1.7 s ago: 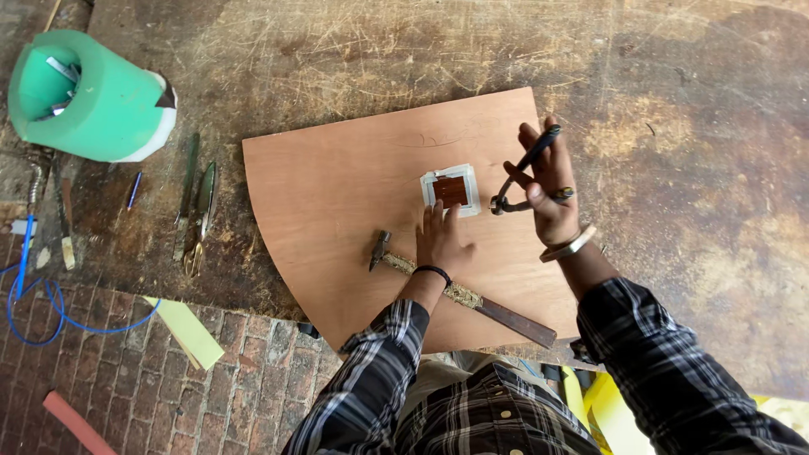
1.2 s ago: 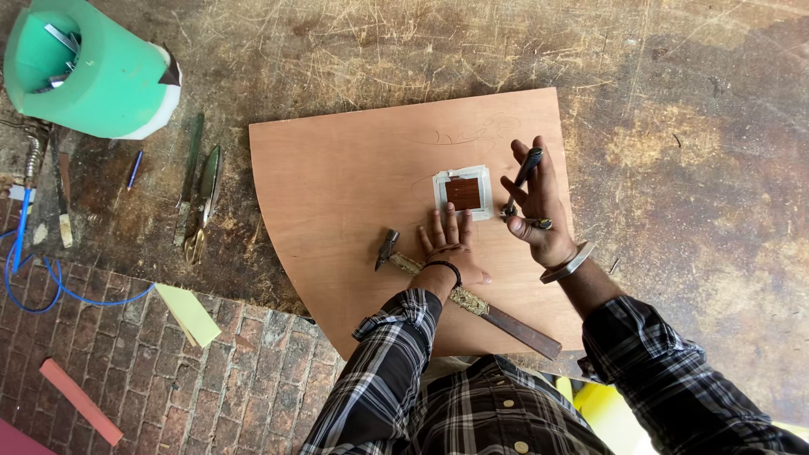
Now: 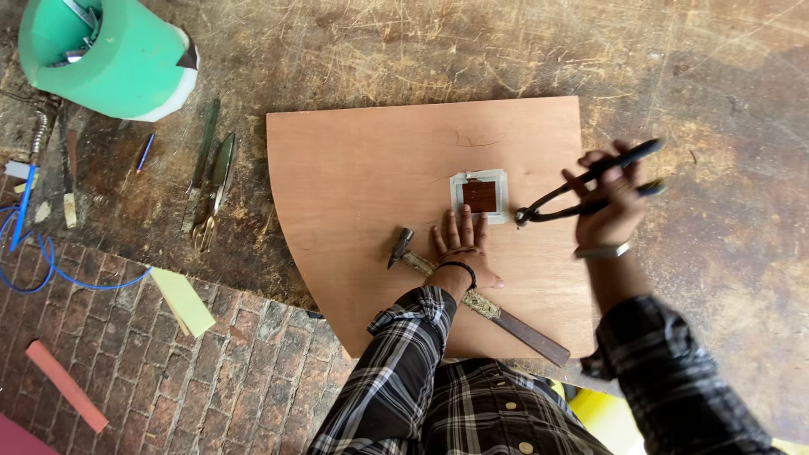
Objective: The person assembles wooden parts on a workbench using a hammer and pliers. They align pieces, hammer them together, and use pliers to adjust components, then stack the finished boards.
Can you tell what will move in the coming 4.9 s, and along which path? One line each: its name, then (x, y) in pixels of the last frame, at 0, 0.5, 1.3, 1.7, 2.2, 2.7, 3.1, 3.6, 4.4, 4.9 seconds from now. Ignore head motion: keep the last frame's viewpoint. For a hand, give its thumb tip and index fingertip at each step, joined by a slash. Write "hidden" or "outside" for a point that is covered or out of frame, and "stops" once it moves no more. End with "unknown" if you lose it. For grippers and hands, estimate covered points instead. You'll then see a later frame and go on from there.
black long-handled pincers: (584, 193) (649, 238) (528, 318) (282, 337) (143, 317) (121, 265) (134, 203) (142, 204) stops
hammer with wrapped handle: (479, 303) (479, 303) (479, 303) (479, 303) (479, 303) (479, 303) (479, 303) (479, 303) (517, 340) (235, 210)
brass-handled scissors: (215, 190) (215, 190) (215, 190) (215, 190) (215, 190) (215, 190) (215, 190) (213, 169) (128, 173) (128, 173)
flat metal file: (201, 164) (201, 164) (201, 164) (201, 164) (201, 164) (201, 164) (201, 164) (230, 141) (179, 144) (179, 144)
left hand: (501, 287)/(483, 210) (501, 288)/(482, 211) (425, 262)/(430, 281) (251, 283)/(259, 299) (204, 300)/(206, 294) (176, 242)/(188, 238) (167, 222)/(133, 198) (264, 214)/(280, 202) (331, 256)/(342, 246) (280, 240)/(288, 226)
right hand: (607, 163)/(616, 146) (716, 235)/(710, 234) (639, 301)/(594, 212) (312, 306)/(312, 284) (181, 320)/(160, 300) (153, 303)/(116, 284) (272, 270)/(288, 250) (310, 311)/(342, 304) (446, 270)/(492, 261) (289, 278)/(279, 257)

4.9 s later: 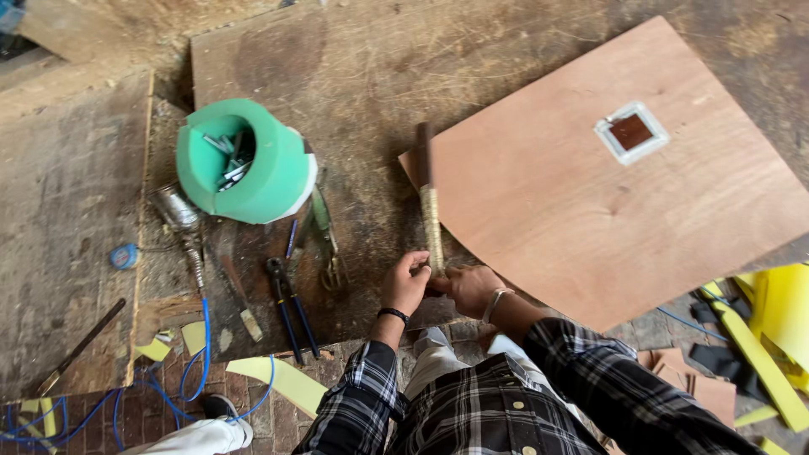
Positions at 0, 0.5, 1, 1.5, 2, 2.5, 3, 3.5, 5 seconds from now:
hammer with wrapped handle: (430, 215) (375, 169) stops
stack of curved plywood boards with square cutout: (607, 177) (607, 177) (620, 163) (758, 2) outside outside (801, 32) outside outside
left hand: (427, 268)/(425, 255) (430, 247)/(432, 240) (542, 283)/(558, 226) (741, 140)/(709, 84) (755, 0)/outside outside (788, 11)/outside outside (599, 361)/(603, 346)
right hand: (452, 298)/(431, 285) (550, 269)/(569, 256) (634, 284)/(626, 296) outside outside outside outside outside outside

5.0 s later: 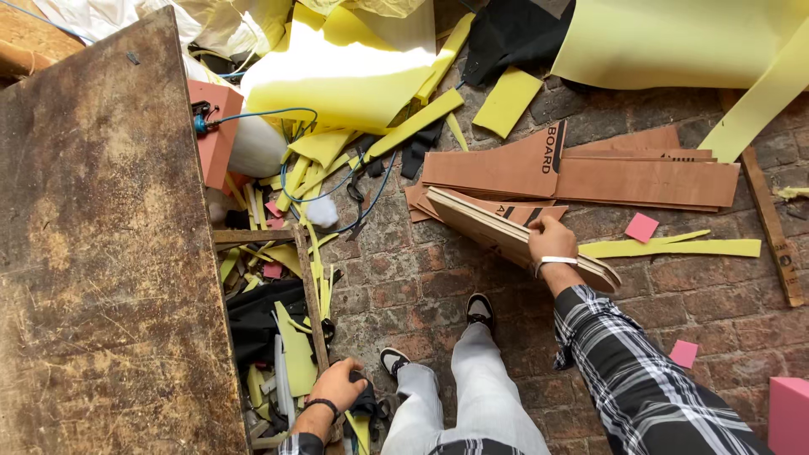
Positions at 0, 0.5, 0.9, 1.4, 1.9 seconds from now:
stack of curved plywood boards with square cutout: (516, 238) (558, 244) (558, 244) (558, 244) hidden
left hand: (365, 383)/(359, 365) (381, 378)/(376, 361) (339, 449)/(334, 429) outside outside
right hand: (531, 231)/(531, 223) (517, 335)/(518, 327) (487, 363)/(486, 353) outside/(290, 438) outside

